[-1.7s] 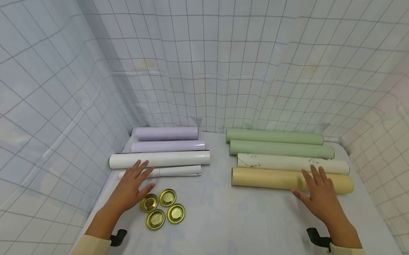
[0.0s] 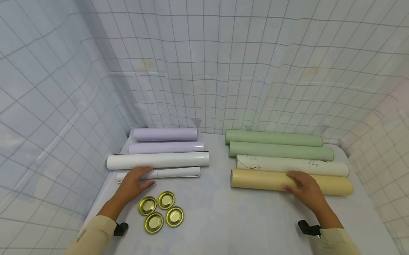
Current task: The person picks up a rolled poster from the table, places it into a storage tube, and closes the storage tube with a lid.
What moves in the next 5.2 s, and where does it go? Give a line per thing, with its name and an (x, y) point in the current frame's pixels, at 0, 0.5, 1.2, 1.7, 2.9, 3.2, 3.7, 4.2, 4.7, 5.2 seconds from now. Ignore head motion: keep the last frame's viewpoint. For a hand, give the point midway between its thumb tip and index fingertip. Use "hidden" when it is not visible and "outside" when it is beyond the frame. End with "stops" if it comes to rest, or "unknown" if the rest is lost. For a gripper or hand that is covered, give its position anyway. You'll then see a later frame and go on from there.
thin white rolled poster: (159, 174) (159, 174) (159, 176) (159, 176) (164, 178) (166, 178) (170, 180) (174, 181) (175, 180) (180, 180)
yellow storage tube: (291, 182) (291, 181) (290, 185) (291, 185) (293, 191) (294, 191) (291, 191) (289, 192) (288, 192) (284, 190)
left hand: (147, 176) (148, 176) (148, 177) (148, 177) (152, 179) (154, 180) (158, 181) (160, 181) (161, 181) (166, 180)
right hand: (278, 181) (275, 180) (273, 183) (273, 185) (275, 190) (276, 191) (274, 192) stops

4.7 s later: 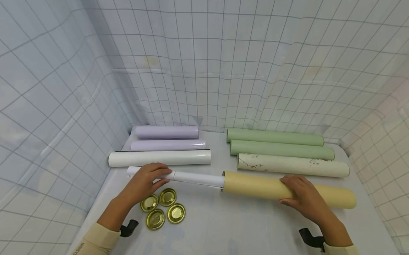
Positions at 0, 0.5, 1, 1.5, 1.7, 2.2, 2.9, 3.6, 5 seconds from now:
thin white rolled poster: (177, 177) (182, 177) (186, 177) (191, 178) (191, 178) (193, 178) (198, 180) (201, 180) (204, 182)
yellow storage tube: (289, 190) (285, 188) (280, 188) (274, 190) (273, 191) (271, 191) (271, 192) (274, 192) (277, 193)
left hand: (163, 178) (168, 177) (173, 178) (178, 179) (179, 179) (181, 180) (180, 179) (151, 176) (154, 182)
right hand: (273, 192) (271, 191) (266, 190) (260, 192) (259, 192) (257, 193) (258, 193) (260, 194) (263, 195)

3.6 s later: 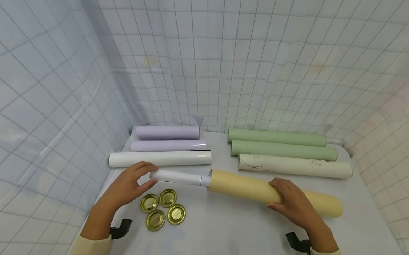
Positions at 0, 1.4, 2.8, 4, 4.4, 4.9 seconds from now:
yellow storage tube: (275, 193) (278, 194) (272, 197) (265, 198) stops
left hand: (151, 177) (154, 182) (181, 182) (189, 187) (185, 186) (173, 187)
right hand: (261, 195) (264, 196) (258, 200) (253, 200) stops

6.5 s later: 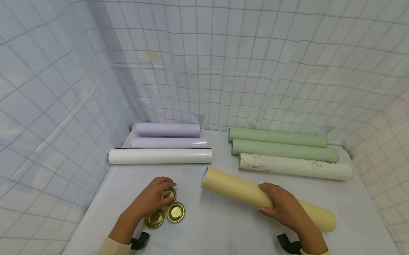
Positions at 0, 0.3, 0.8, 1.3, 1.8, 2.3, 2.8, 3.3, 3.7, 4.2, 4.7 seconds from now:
gold metal lid: (168, 195) (168, 195) (168, 195) (168, 195) (166, 195) (166, 196) (166, 198) (166, 198) (167, 193) (173, 187) (181, 180)
left hand: (170, 192) (169, 195) (169, 195) (168, 196) (166, 196) (164, 197) (164, 196) (165, 198) (165, 192) (171, 187) (177, 180)

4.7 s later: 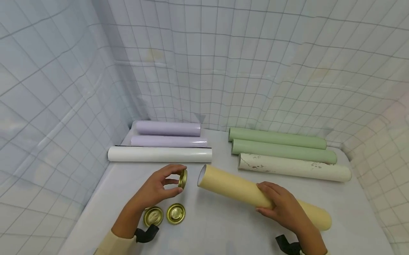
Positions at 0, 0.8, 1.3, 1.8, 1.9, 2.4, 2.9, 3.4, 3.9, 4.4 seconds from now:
yellow storage tube: (264, 198) (261, 196) (264, 199) (266, 198) (268, 198) (290, 191) (299, 188) stops
gold metal lid: (183, 179) (196, 181) (199, 186) (201, 186) (205, 186) (229, 179) (238, 178) stops
left hand: (178, 179) (190, 183) (195, 187) (194, 186) (192, 186) (175, 185) (170, 183) (169, 180) (162, 159) (162, 156)
right hand: (248, 197) (248, 198) (248, 200) (251, 199) (253, 199) (274, 191) (281, 188) (284, 179) (287, 161) (276, 161)

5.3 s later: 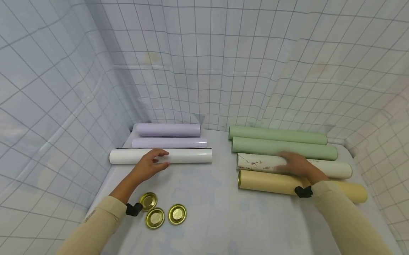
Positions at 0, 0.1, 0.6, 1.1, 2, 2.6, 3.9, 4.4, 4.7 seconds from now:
white floral storage tube: (294, 165) (294, 165) (295, 165) (298, 158) (304, 164) (304, 168) (303, 179) (299, 179) (298, 179)
right hand: (268, 160) (267, 161) (268, 160) (271, 155) (278, 161) (278, 166) (276, 177) stops

